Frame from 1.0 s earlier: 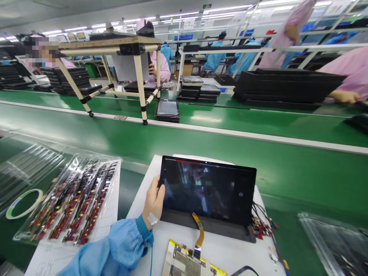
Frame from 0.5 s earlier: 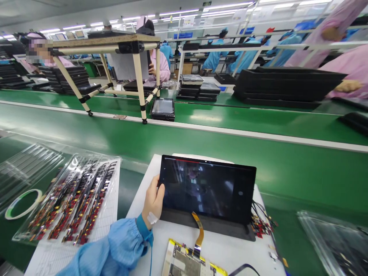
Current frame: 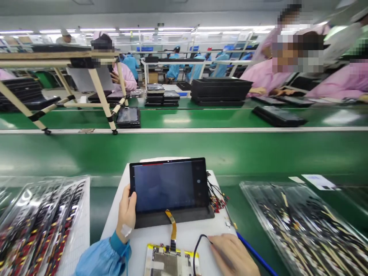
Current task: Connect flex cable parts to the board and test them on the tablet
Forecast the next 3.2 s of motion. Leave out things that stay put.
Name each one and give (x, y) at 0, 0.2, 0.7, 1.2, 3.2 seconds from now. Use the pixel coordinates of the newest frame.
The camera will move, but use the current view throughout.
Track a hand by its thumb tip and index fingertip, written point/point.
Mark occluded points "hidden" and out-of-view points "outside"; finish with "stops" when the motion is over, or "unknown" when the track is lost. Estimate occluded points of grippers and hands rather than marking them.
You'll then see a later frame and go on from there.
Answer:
left hand: (134, 190)/(135, 181) (133, 189)/(134, 180) (134, 188)/(135, 180) (136, 189)/(138, 182) (152, 272)/outside

